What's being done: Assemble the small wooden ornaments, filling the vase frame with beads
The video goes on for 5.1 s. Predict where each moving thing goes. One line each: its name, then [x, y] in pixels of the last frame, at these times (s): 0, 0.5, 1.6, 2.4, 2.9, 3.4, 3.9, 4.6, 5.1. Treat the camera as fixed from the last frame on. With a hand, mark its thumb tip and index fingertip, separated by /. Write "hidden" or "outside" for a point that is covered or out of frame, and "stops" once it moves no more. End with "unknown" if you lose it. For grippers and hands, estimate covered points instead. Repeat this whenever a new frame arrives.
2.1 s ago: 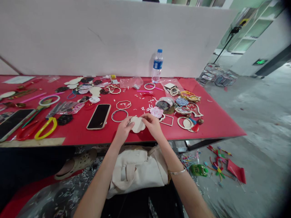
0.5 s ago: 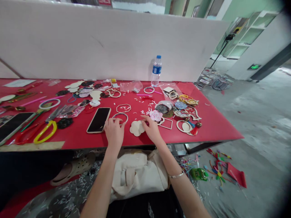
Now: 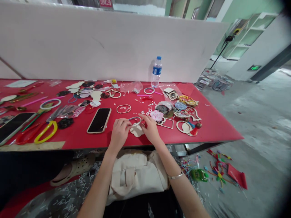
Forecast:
thin roll of white tape: [135, 121] [136, 121] [134, 121] [138, 124] [138, 124] [139, 127] stops
left hand: [131, 125]/[131, 125] [129, 124]/[132, 120] [128, 124]/[129, 119] [131, 127]/[134, 122] stops
right hand: [142, 124]/[138, 116] [143, 120]/[141, 117] [144, 121]/[144, 121] [143, 121]/[141, 122] stops

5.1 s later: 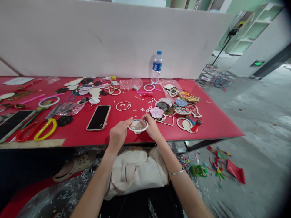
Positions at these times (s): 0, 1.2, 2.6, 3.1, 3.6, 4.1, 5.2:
thin roll of white tape: [138, 125] [138, 125] [129, 120] [129, 119] [129, 121] [123, 120] [122, 121]
pink pen-shaped craft tool: hidden hidden [150, 122] [149, 115] [149, 118] [150, 120] [150, 122]
left hand: [127, 126]/[134, 119] [127, 125]/[133, 119] [127, 124]/[126, 126] [128, 122]/[131, 123] [132, 124]/[132, 125] [127, 123]/[126, 125] [142, 122]/[141, 117]
right hand: [140, 120]/[142, 120] [140, 120]/[142, 121] [157, 113]/[156, 115] [151, 117]/[150, 112] [136, 123]/[137, 123] [146, 117]/[144, 118] [143, 120]/[146, 107]

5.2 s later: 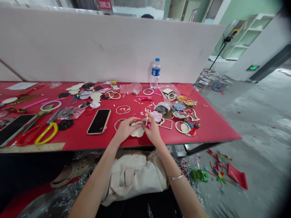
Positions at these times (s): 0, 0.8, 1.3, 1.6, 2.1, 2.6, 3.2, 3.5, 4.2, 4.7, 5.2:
flower-shaped wooden piece: [137, 130] [140, 129] [140, 130] [139, 130] [137, 130] [137, 129] [138, 130] [138, 131] [137, 133] [130, 130] [137, 130]
left hand: [141, 125]/[140, 121] [141, 125]/[142, 122] [142, 126]/[143, 122] [142, 124]/[143, 123] [139, 123]/[141, 122] [138, 122]/[140, 122] [139, 122]/[141, 122] [138, 122]/[139, 125] [139, 124]/[137, 125] [129, 119]/[129, 122] [127, 116]/[136, 116]
right hand: [142, 124]/[145, 111] [147, 120]/[147, 123] [143, 122]/[143, 124] [143, 122]/[143, 124] [141, 123]/[141, 123] [142, 123]/[142, 118] [142, 122]/[143, 123] [141, 123]/[141, 124] [140, 124]/[140, 126] [152, 120]/[150, 119] [143, 124]/[146, 119]

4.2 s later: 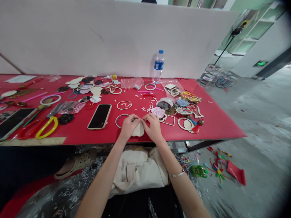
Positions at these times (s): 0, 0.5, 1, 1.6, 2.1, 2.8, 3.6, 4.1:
flower-shaped wooden piece: [138, 128] [131, 125] [139, 126] [142, 124] [142, 124] [141, 124] stops
left hand: [141, 119]/[139, 120] [131, 115]/[130, 117] [129, 111]/[137, 111] [138, 118]/[139, 119] [138, 116]/[135, 126] [137, 115]/[139, 123] [142, 123]/[144, 118] [142, 123]/[145, 122]
right hand: [142, 120]/[142, 121] [154, 116]/[152, 115] [145, 120]/[148, 115] [150, 118]/[153, 115] [150, 118]/[154, 114] [146, 118]/[151, 114] [145, 119]/[146, 113] [146, 119]/[147, 114]

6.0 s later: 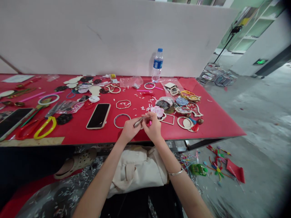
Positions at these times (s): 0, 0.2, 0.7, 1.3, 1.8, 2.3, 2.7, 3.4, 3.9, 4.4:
left hand: [142, 123]/[145, 121] [142, 122]/[145, 120] [141, 122]/[144, 119] [136, 120]/[134, 111] [136, 119]/[131, 113] [137, 119]/[133, 113] [140, 119]/[137, 112] [138, 118]/[137, 114] [139, 120]/[139, 115] [140, 121]/[141, 116]
right hand: [144, 120]/[146, 115] [144, 120]/[146, 115] [145, 118]/[145, 116] [149, 115]/[150, 112] [145, 116]/[147, 112] [142, 118]/[145, 112] [147, 116]/[145, 111] [149, 115]/[146, 109] [145, 119]/[139, 118] [143, 120]/[145, 111]

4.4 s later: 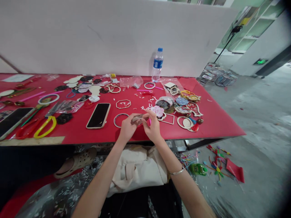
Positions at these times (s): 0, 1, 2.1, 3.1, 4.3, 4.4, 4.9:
pink pen-shaped craft tool: [149, 122] [149, 113] hidden hidden hidden hidden hidden
right hand: [143, 120]/[145, 110] [140, 122]/[136, 122] [142, 118]/[142, 121] [141, 118]/[140, 122] [142, 120]/[143, 126] [143, 119]/[143, 126] [141, 120]/[140, 124]

